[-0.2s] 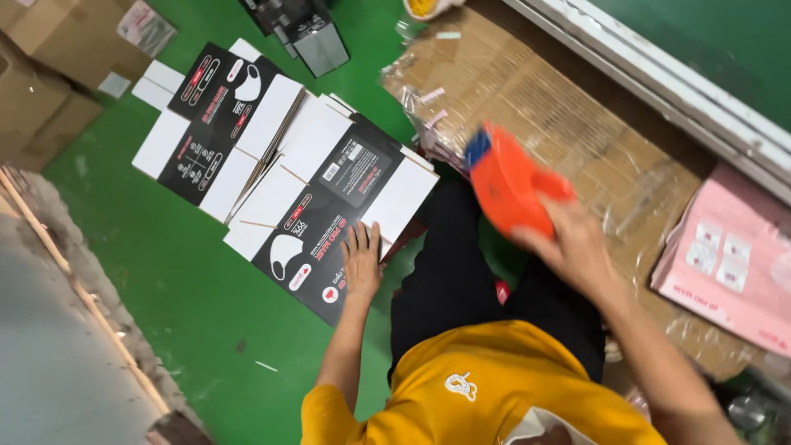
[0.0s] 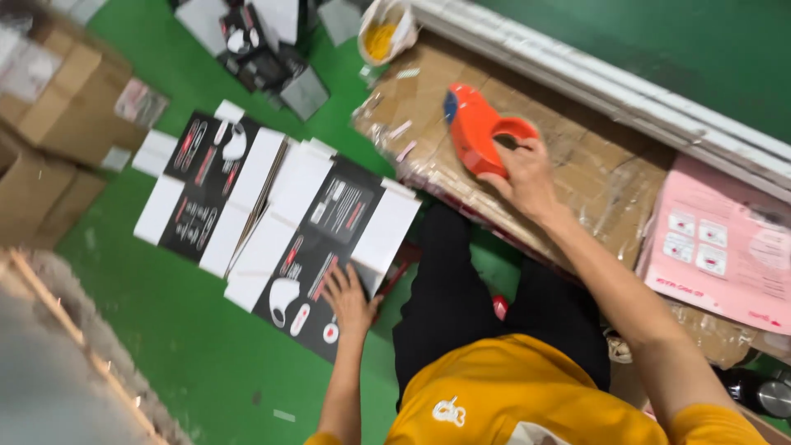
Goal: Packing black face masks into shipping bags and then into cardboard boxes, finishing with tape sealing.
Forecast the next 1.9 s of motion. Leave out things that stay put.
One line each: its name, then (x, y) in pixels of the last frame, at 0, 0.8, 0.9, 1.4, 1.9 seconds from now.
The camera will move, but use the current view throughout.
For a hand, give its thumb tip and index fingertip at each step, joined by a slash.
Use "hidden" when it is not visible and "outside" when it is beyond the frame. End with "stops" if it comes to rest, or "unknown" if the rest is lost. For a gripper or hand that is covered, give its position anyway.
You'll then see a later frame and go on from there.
orange tape dispenser: (482, 133) (489, 108) (492, 129) (510, 126) (510, 126)
flat black and white mask box: (321, 241) (294, 194) (271, 232) (305, 213) (340, 259)
left hand: (382, 299)/(347, 263) (260, 227)/(258, 217) (231, 220)/(230, 221) (254, 198)/(254, 222) (313, 224)/(314, 216)
right hand: (481, 180)/(494, 145) (488, 160)/(506, 116) (492, 161)/(515, 115) (482, 167)/(488, 149) (335, 203)/(338, 181)

